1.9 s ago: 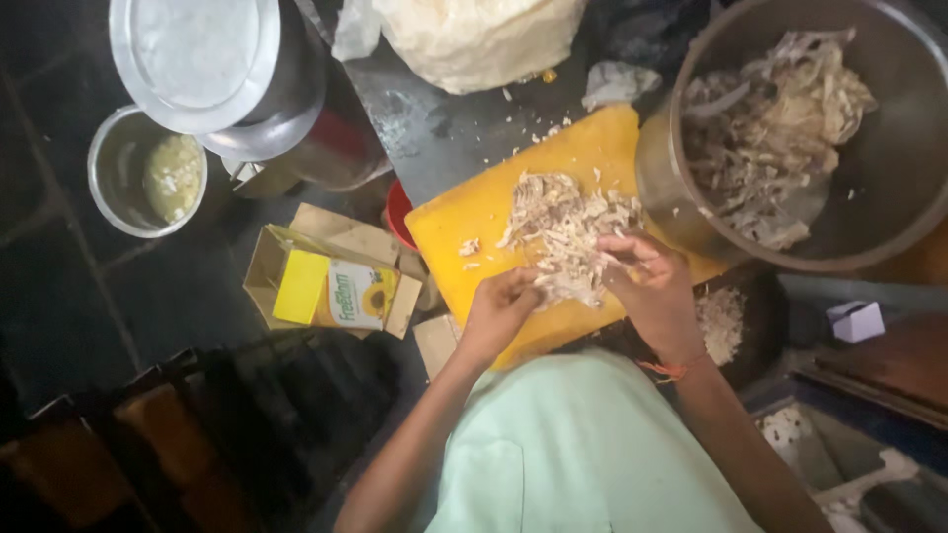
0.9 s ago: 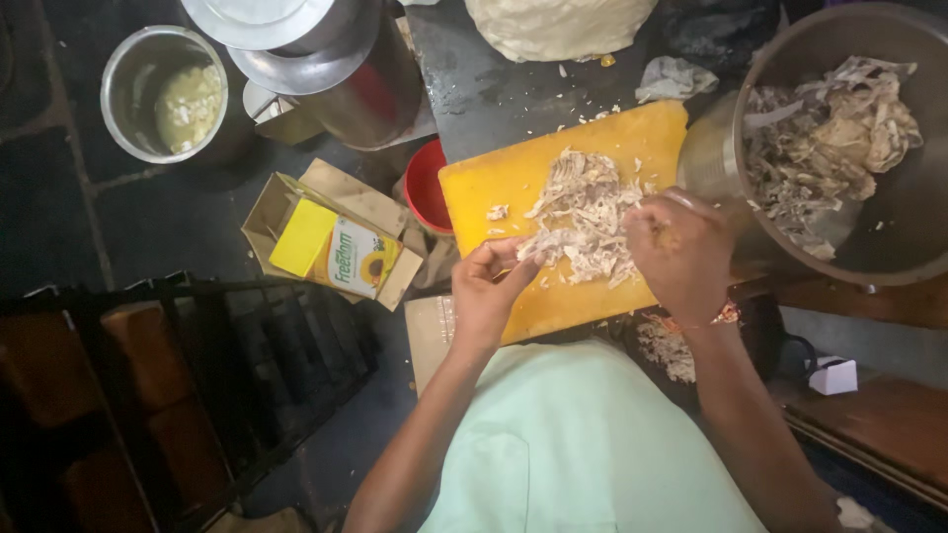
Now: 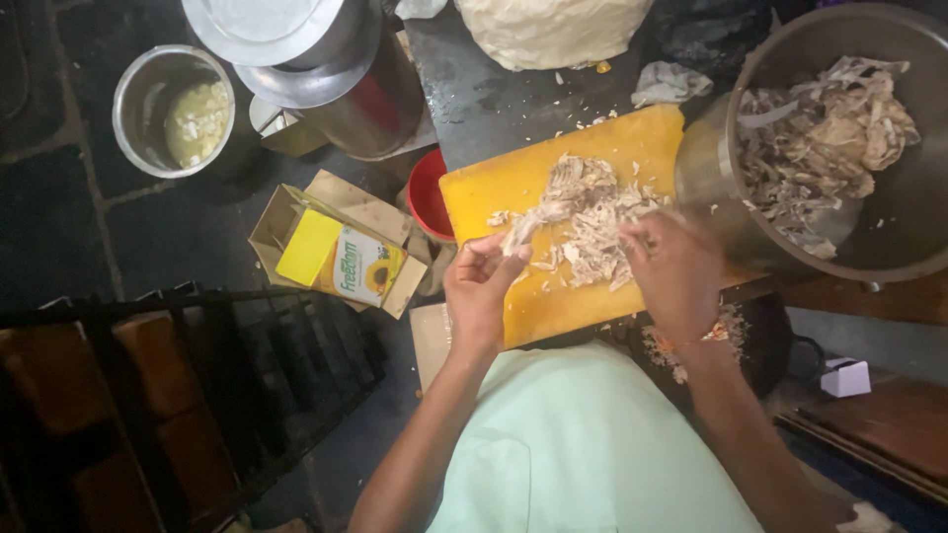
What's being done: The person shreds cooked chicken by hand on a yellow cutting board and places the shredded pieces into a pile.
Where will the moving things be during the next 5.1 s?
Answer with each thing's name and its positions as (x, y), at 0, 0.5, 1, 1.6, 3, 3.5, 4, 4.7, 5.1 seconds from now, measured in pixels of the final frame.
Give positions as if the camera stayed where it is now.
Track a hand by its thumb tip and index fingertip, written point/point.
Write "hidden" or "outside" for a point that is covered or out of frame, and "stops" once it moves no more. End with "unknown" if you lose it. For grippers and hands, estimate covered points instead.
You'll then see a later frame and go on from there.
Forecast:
small cooked chicken piece: (521, 232) (540, 246) (532, 246) (525, 232) (555, 252) (546, 260) (567, 262) (556, 270) (578, 256)
left hand: (524, 253)/(510, 242) (549, 261)/(531, 253) (538, 262)/(523, 255) (514, 255)/(503, 239) (539, 275)/(534, 250) (519, 275)/(519, 231) (538, 271)/(542, 245) (537, 274)/(538, 264) (542, 273)/(538, 262)
right hand: (626, 232)/(626, 220) (540, 256)/(547, 243) (543, 260)/(548, 253) (628, 218)/(636, 204) (616, 247)/(609, 205) (572, 272)/(563, 254) (564, 276)/(555, 243) (569, 282)/(565, 271) (558, 272)/(584, 201)

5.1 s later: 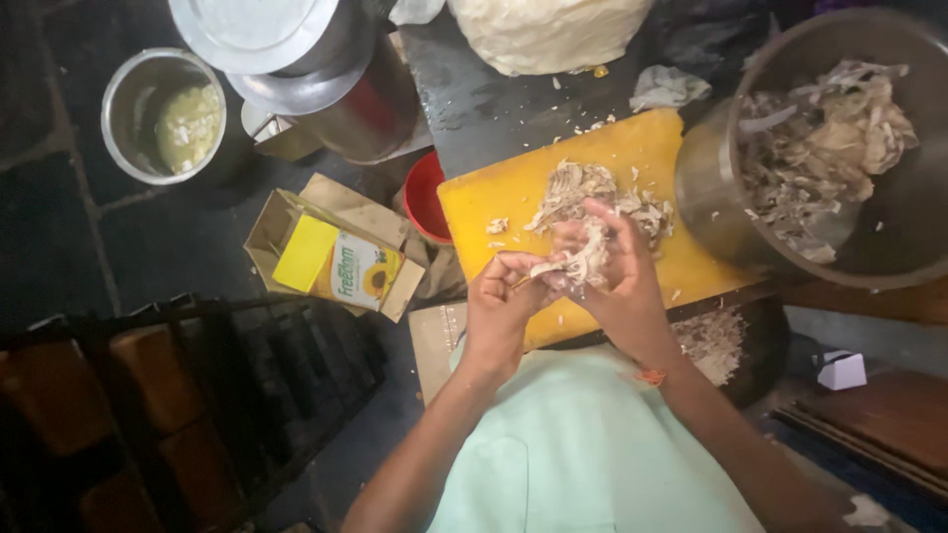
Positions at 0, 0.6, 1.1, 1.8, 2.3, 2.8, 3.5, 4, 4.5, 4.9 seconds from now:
small cooked chicken piece: (581, 261) (575, 258) (541, 255) (550, 274) (555, 271) (550, 277) (553, 273) (526, 261) (517, 274) (542, 295)
left hand: (544, 277)/(540, 266) (543, 271)/(536, 264) (518, 265)/(512, 257) (530, 282)/(535, 265) (530, 278)/(535, 261) (528, 282)/(534, 268) (527, 274)/(523, 266) (502, 266)/(499, 253) (495, 288)/(490, 276) (516, 298)/(515, 281)
right hand: (560, 278)/(588, 206) (591, 251)/(581, 230) (607, 227)/(620, 225) (568, 277)/(557, 257) (579, 275)/(566, 254) (559, 284)/(558, 268) (624, 284)/(626, 276) (648, 219)/(633, 209) (604, 230)/(594, 202) (567, 301)/(553, 274)

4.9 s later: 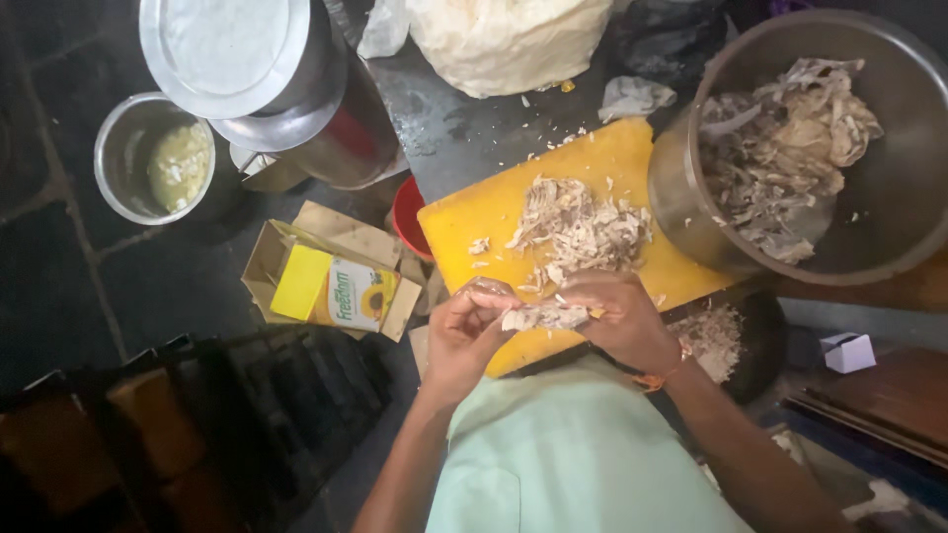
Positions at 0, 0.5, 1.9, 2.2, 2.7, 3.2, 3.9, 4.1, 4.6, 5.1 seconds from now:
small cooked chicken piece: (542, 315) (544, 302) (528, 284) (536, 286) (541, 282) (519, 274) (546, 286) (539, 284) (528, 288) (523, 294)
left hand: (515, 320)/(512, 304) (514, 309)/(514, 296) (492, 291)/(491, 270) (500, 289)/(498, 273) (506, 291)/(503, 280) (492, 284)/(490, 276) (536, 313)/(526, 274) (529, 306)/(525, 277) (516, 298)/(515, 277) (511, 291)/(515, 277)
right hand: (568, 318)/(552, 292) (565, 312)/(553, 287) (593, 264)/(581, 257) (567, 287)/(558, 271) (588, 267)/(579, 261) (604, 264)/(604, 234) (584, 280)/(569, 251) (587, 275)/(574, 255) (601, 263)/(602, 258) (636, 263)/(626, 252)

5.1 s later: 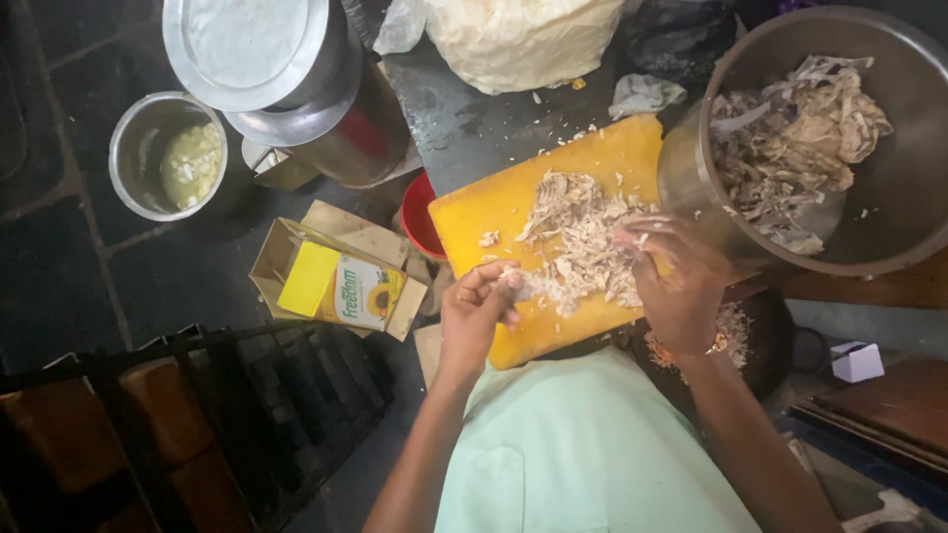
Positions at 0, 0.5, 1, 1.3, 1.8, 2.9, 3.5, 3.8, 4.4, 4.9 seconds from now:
small cooked chicken piece: (524, 283) (527, 251) hidden hidden hidden hidden hidden hidden hidden hidden
large cooked chicken chunk: (563, 198) (563, 198) (563, 198) (558, 193) (532, 201) (498, 252) (472, 260) (500, 256) (504, 256) (512, 263)
left hand: (512, 280)/(516, 267) (515, 247)/(518, 245) (587, 176)/(586, 160) (560, 223)/(554, 213) (509, 207)/(507, 205) (447, 264)/(461, 257) (435, 278)/(443, 273) (472, 284)/(478, 271) (499, 265)/(513, 256) (499, 268)/(515, 256)
right hand: (635, 246)/(626, 235) (605, 268)/(611, 261) (636, 274)/(623, 252) (633, 254)/(633, 240) (612, 245)/(610, 219) (532, 251)/(524, 237) (536, 202)/(537, 175) (507, 281)/(501, 240) (517, 275)/(518, 244) (543, 264)/(521, 244)

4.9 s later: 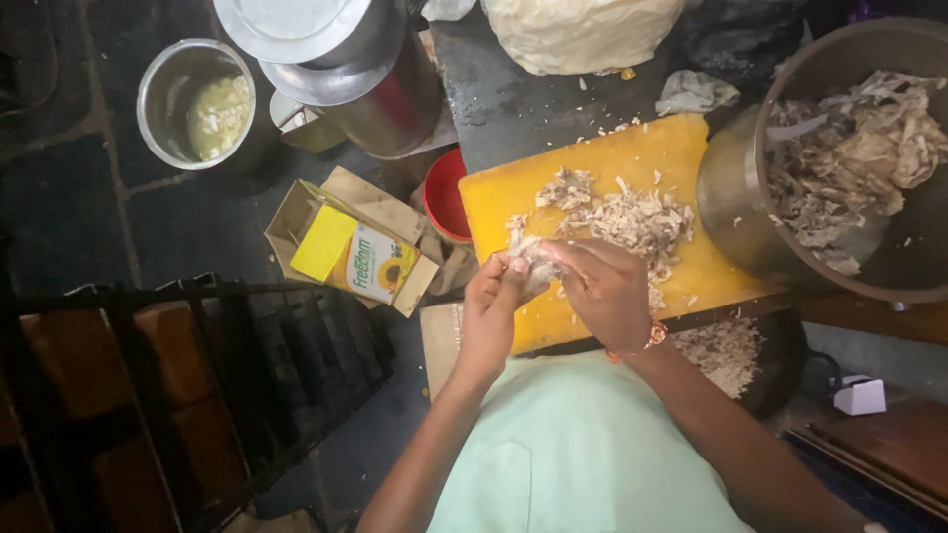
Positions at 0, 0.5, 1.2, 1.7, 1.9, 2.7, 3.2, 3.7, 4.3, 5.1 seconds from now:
large cooked chicken chunk: (530, 259) (527, 257) (547, 261) (525, 258) (522, 255) (544, 265) (545, 267) (567, 270) (561, 270) (548, 256)
left hand: (520, 262)/(537, 253) (516, 263)/(526, 252) (567, 272)/(553, 259) (559, 266)/(547, 244) (552, 261)/(540, 240) (528, 248)/(543, 231) (527, 251)/(543, 238) (553, 258)/(563, 239) (545, 260)/(555, 239) (533, 251)/(542, 236)
right hand: (566, 265)/(547, 242) (614, 240)/(609, 224) (591, 262)/(585, 250) (593, 257)/(588, 240) (705, 255)/(698, 238) (945, 234)/outside (888, 233)/(885, 232) (615, 278)/(620, 244) (612, 257)/(602, 244) (645, 246)/(636, 243)

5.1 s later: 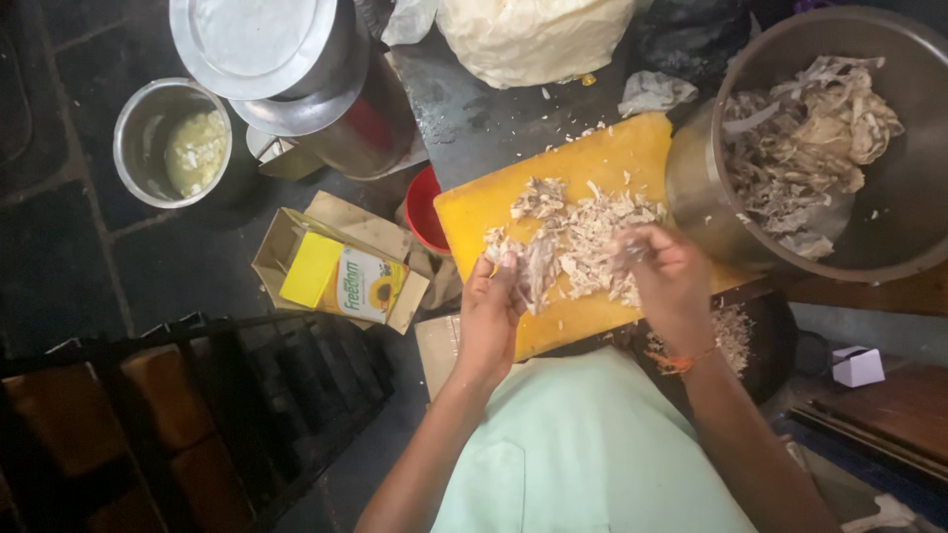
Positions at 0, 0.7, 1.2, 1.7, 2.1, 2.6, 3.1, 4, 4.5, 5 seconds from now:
large cooked chicken chunk: (526, 265) (519, 251) (504, 264) (526, 248) (475, 244) (516, 252) (556, 264) (550, 273) (519, 266) (539, 261)
left hand: (511, 262)/(518, 246) (503, 255)/(508, 240) (485, 259)/(490, 239) (503, 242)/(509, 226) (460, 237)/(465, 220) (512, 246)/(499, 213) (571, 277)/(572, 260) (557, 284)/(555, 277) (548, 286)/(540, 277) (552, 291)/(549, 279)
right hand: (620, 246)/(611, 243) (547, 300)/(543, 284) (618, 268)/(614, 256) (541, 305)/(548, 300) (604, 285)/(594, 285) (618, 263)/(607, 252) (601, 266)/(593, 256) (577, 279)/(574, 277) (601, 264)/(591, 249) (572, 270)/(566, 262)

